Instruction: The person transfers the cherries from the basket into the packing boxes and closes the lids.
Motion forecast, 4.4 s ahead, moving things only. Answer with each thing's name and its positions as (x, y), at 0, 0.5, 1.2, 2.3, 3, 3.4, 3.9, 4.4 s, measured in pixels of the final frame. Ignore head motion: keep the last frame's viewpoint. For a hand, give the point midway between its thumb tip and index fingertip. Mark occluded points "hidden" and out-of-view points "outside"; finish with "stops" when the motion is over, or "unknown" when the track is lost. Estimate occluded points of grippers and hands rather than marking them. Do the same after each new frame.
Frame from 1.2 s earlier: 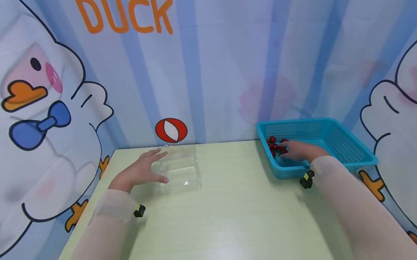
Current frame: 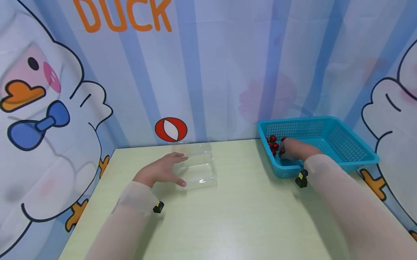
red cherry: (281, 152) (283, 152) (280, 131) (209, 165) (201, 176) stops
left hand: (189, 167) (192, 166) (194, 165) (198, 164) unknown
right hand: (274, 154) (276, 155) (269, 135) (207, 165) (202, 169) (213, 155) (243, 131) (272, 132)

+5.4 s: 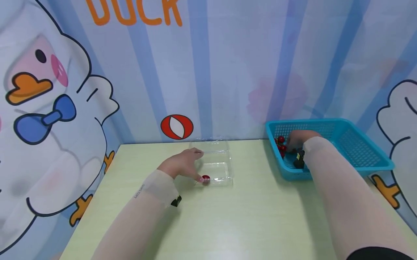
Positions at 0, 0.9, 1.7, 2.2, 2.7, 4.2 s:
red cherry: (290, 148) (291, 134) (259, 126) (230, 152) (215, 172) (213, 180)
right hand: (283, 148) (282, 134) (249, 132) (227, 155) (213, 171) (254, 130)

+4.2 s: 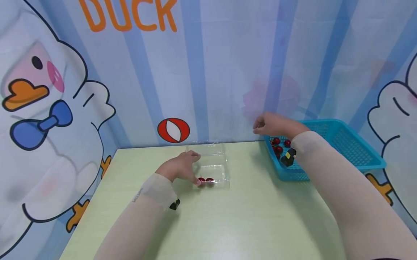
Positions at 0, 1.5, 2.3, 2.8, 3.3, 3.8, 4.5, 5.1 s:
red cherry: (287, 144) (288, 144) (289, 141) (281, 122) (246, 134) (222, 162) (217, 179) (218, 180)
right hand: (249, 132) (279, 146) (281, 143) (272, 127) (241, 136) (220, 161) (215, 174) (216, 168)

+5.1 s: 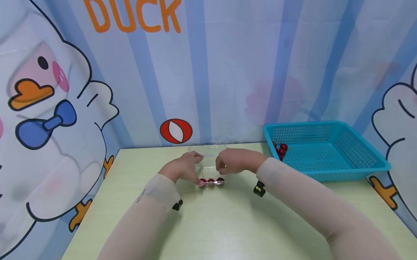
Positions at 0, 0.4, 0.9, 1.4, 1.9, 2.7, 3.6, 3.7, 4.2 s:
red cherry: (283, 147) (283, 147) (283, 147) (283, 147) (284, 146) (286, 141) (258, 129) (249, 135) (223, 156)
right hand: (218, 169) (237, 149) (264, 135) (276, 139) (276, 145) (276, 141) (249, 134) (242, 139) (218, 158)

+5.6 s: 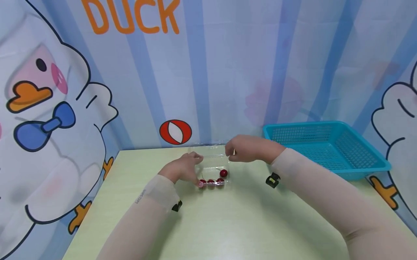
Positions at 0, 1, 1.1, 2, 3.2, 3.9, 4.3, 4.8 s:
red cherry: (281, 153) (281, 153) (281, 153) (282, 151) (263, 129) (220, 160) (214, 170) (214, 177)
right hand: (226, 157) (274, 137) (275, 140) (273, 152) (256, 133) (217, 161) (212, 170) (213, 174)

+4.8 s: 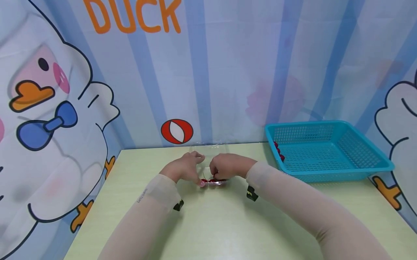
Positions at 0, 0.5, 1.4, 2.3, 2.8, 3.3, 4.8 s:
red cherry: (282, 157) (282, 157) (282, 157) (283, 156) (283, 156) (284, 148) (217, 159)
right hand: (214, 173) (220, 161) (267, 134) (271, 155) (270, 155) (279, 146) (216, 159)

